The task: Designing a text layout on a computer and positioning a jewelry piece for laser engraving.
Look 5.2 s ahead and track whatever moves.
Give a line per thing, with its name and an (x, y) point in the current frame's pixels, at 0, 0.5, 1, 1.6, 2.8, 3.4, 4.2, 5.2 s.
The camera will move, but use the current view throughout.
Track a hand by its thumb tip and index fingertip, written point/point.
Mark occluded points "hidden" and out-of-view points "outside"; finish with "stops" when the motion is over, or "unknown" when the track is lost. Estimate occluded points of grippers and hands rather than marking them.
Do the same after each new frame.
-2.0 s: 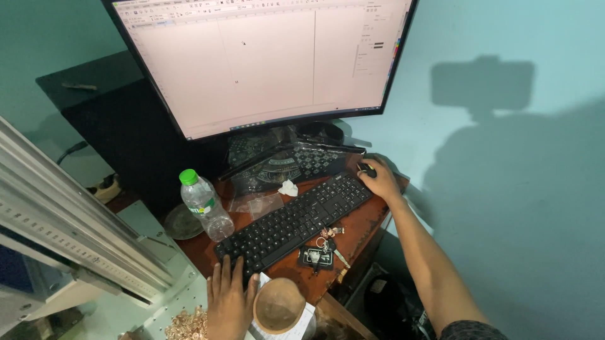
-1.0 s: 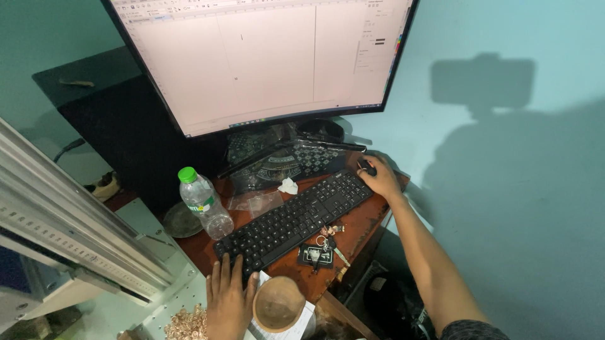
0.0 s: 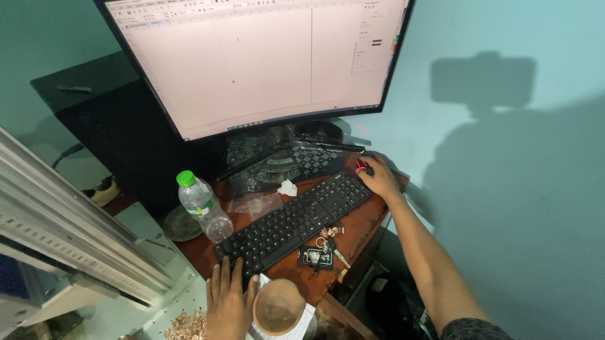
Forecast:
right hand: (358, 169)/(360, 158) (359, 170)/(360, 158) (359, 171)/(360, 159) (359, 170)/(360, 159) (359, 170)/(359, 159) (359, 171)/(359, 158) (359, 171)/(359, 159) (300, 239)/(294, 231)

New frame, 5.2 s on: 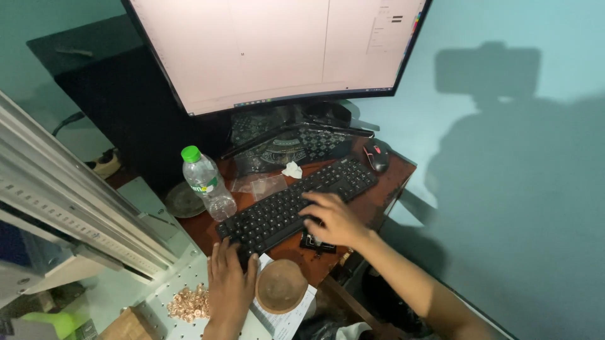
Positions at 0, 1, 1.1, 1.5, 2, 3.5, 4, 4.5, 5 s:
right hand: (305, 223)/(299, 214) (301, 228)/(296, 222) (300, 230)/(296, 221) (299, 229)/(296, 222) (267, 231)/(257, 222) (310, 209)/(299, 206) (292, 228)/(282, 225) (286, 237)/(274, 233) (285, 238)/(274, 234)

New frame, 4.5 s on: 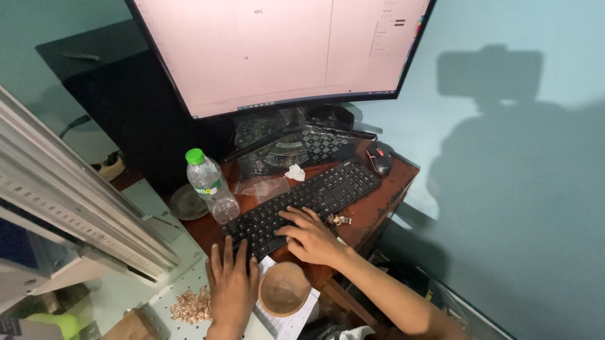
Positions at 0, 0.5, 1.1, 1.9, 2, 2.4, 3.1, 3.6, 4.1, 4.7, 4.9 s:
right hand: (289, 239)/(277, 234) (288, 240)/(277, 236) (284, 241)/(273, 231) (286, 240)/(275, 231) (285, 240)/(274, 232) (286, 240)/(274, 231) (379, 151)/(382, 139) (371, 156)/(375, 143) (367, 158)/(369, 145) stops

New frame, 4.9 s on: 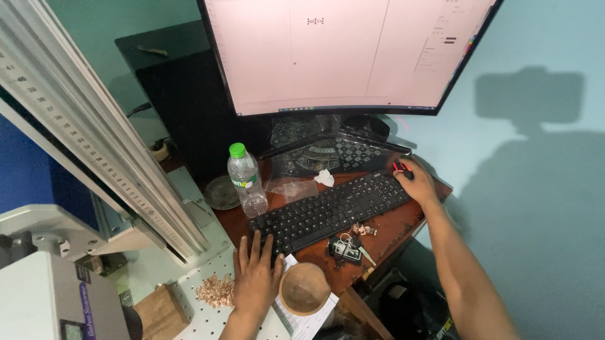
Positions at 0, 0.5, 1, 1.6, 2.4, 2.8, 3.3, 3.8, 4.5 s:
right hand: (396, 171)/(398, 160) (397, 171)/(397, 160) (397, 171)/(396, 161) (397, 171)/(399, 158) (402, 173)/(410, 158) (402, 173)/(410, 162) (402, 172)/(409, 158) (402, 172)/(409, 158) (403, 172)/(410, 164)

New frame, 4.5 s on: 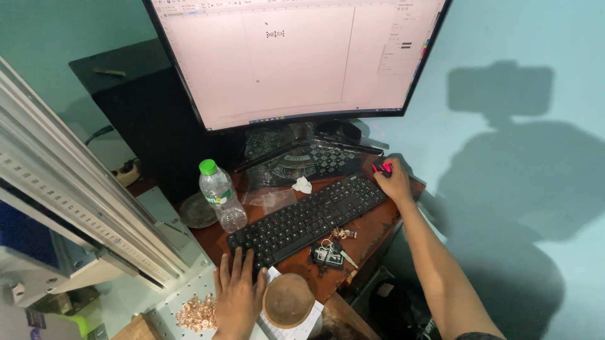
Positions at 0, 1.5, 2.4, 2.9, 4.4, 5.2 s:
left hand: (265, 271)/(251, 251) (255, 269)/(247, 250) (225, 298)/(201, 281) (208, 295)/(210, 281) (206, 296)/(209, 286) (228, 285)/(222, 271)

